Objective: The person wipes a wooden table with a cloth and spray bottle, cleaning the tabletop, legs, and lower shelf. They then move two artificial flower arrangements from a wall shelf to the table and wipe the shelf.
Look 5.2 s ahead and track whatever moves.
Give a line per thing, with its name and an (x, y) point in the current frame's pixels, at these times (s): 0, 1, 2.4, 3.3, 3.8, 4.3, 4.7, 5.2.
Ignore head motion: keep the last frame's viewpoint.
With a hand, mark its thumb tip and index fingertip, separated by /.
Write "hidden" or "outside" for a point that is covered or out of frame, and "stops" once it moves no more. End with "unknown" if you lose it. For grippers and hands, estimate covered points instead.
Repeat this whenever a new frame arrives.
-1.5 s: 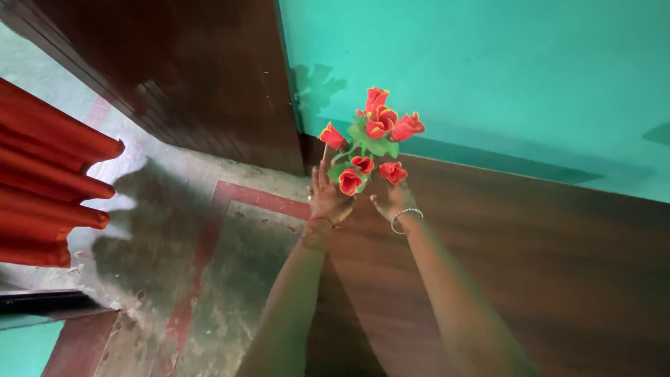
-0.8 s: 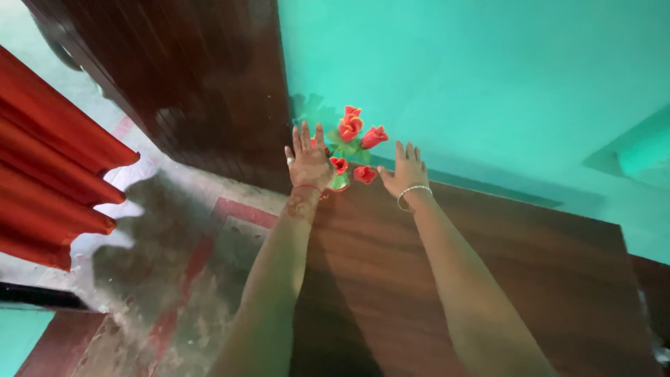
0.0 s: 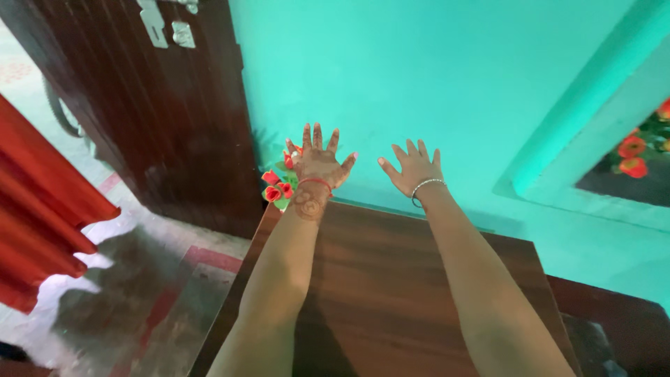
left hand: (355, 160)/(334, 132) (479, 241)/(451, 201) outside/(651, 255) outside outside outside outside (597, 184)/(583, 160)
right hand: (380, 162)/(396, 145) (501, 252)/(511, 231) outside outside outside outside outside outside

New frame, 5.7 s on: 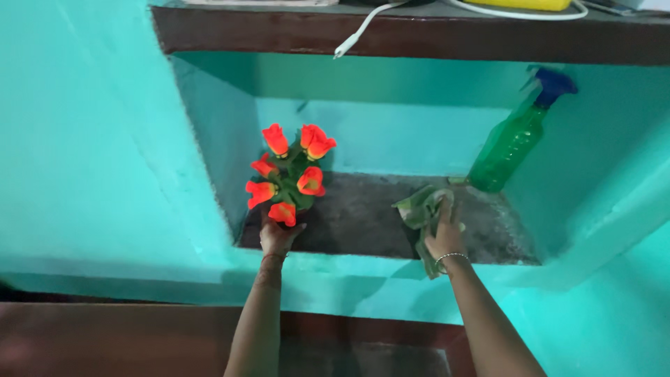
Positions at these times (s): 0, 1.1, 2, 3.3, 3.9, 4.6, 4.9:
bright orange artificial flowers in a small pot: (290, 178) (315, 189) (338, 183) (339, 202) stops
green and white cloth: (425, 215) (386, 230) (400, 230) (397, 253) (420, 215) (411, 250) (410, 246)
left hand: (304, 224)/(272, 199) (362, 217)/(360, 208) (395, 219)/(396, 193) (400, 229)/(394, 196) (387, 193)/(405, 189) (405, 210)/(400, 190) (405, 214)/(393, 194)
right hand: (426, 224)/(446, 195) (408, 210)/(403, 207) (415, 191)/(411, 183) (411, 195)/(391, 188) (420, 208)/(429, 198) (417, 197)/(405, 195) (421, 203)/(411, 199)

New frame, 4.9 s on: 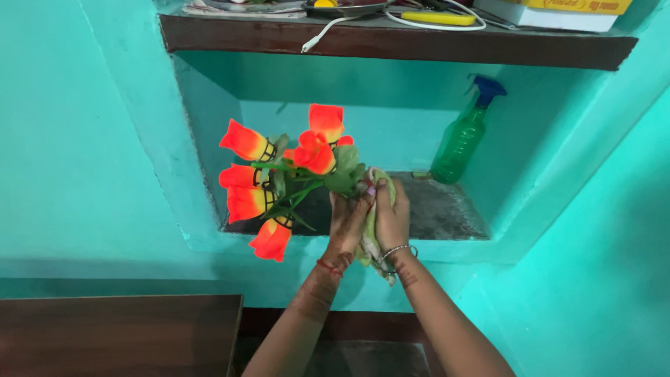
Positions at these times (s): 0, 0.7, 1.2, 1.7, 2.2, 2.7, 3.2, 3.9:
bright orange artificial flowers in a small pot: (306, 180) (316, 173) (322, 175) (332, 176) (343, 174) (301, 178) (326, 168) (305, 171)
green and white cloth: (375, 224) (378, 236) (377, 238) (383, 247) (387, 246) (372, 228) (372, 243) (368, 234)
left hand: (367, 192)/(358, 177) (379, 201)/(367, 186) (378, 207)/(377, 195) (380, 220)/(370, 192) (383, 213)/(374, 195) (365, 192)/(355, 181) (376, 207)/(364, 187) (368, 195)/(359, 187)
right hand: (381, 183)/(374, 183) (389, 187)/(379, 182) (397, 192)/(383, 193) (405, 195)/(383, 204) (401, 198)/(400, 207) (379, 205)/(370, 199) (382, 209)/(377, 208) (381, 206)/(380, 193)

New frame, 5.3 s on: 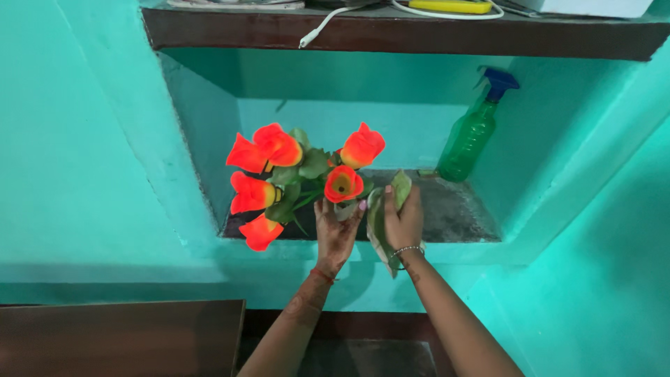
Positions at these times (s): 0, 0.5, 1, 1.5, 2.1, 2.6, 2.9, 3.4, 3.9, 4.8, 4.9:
bright orange artificial flowers in a small pot: (309, 186) (306, 186) (320, 188) (334, 202) (320, 213) (318, 248) (326, 282) (298, 349) outside outside outside
green and white cloth: (385, 220) (386, 182) (387, 214) stops
left hand: (364, 209)/(347, 192) (358, 213)/(327, 188) (363, 219)/(333, 195) (375, 232)/(354, 216) (349, 275)/(336, 249) (346, 327)/(329, 298) (358, 362)/(332, 332) outside outside outside outside
right hand: (388, 193)/(400, 179) (383, 194)/(403, 158) (381, 252)/(386, 214) (381, 237)/(366, 214) (338, 279)/(324, 246) (327, 327)/(316, 292) (337, 368)/(326, 327) outside outside outside outside

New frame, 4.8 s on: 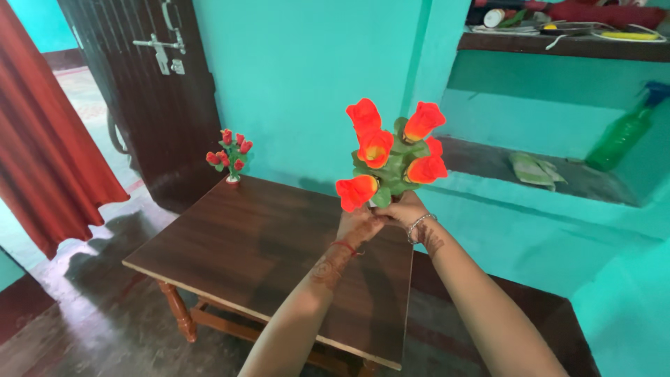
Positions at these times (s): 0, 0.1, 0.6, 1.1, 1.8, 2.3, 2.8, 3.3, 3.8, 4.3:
bright orange artificial flowers in a small pot: (390, 161) (387, 160) (358, 155) (334, 141) (358, 142) (371, 150) (379, 168) (386, 186) (390, 189) (391, 189)
left hand: (392, 217)/(386, 192) (389, 216)/(381, 190) (366, 212)/(361, 186) (349, 200)/(347, 183) (372, 194)/(373, 183) (385, 196)/(381, 183) (388, 219)/(386, 210) (395, 236)/(393, 224) (396, 240)/(392, 225) (388, 250)/(388, 226)
right hand: (374, 209)/(377, 199) (373, 209)/(376, 199) (350, 201)/(353, 193) (333, 189)/(340, 179) (359, 181)/(367, 177) (376, 194)/(383, 187) (383, 216)/(395, 210) (387, 235)/(397, 229) (389, 237)/(402, 234) (386, 233)/(403, 230)

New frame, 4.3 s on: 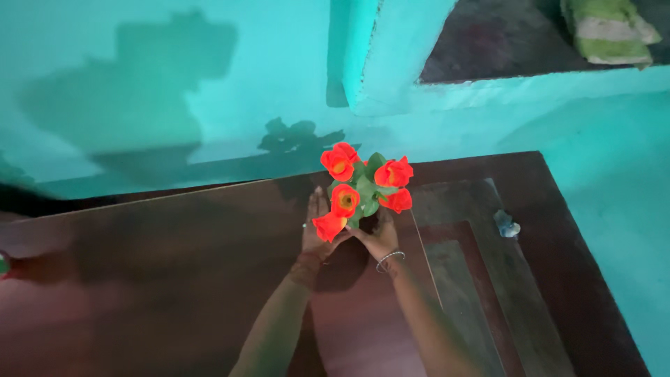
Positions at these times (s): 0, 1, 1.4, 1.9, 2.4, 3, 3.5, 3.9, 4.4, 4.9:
left hand: (353, 233)/(340, 196) (346, 126)/(304, 67) (361, 119)/(315, 53) (319, 130)/(320, 68) (643, 291)/(495, 155) (654, 358)/(565, 225) outside outside outside outside
right hand: (348, 225)/(370, 198) (393, 141)/(444, 84) (390, 134)/(421, 77) (450, 179)/(470, 115) unknown

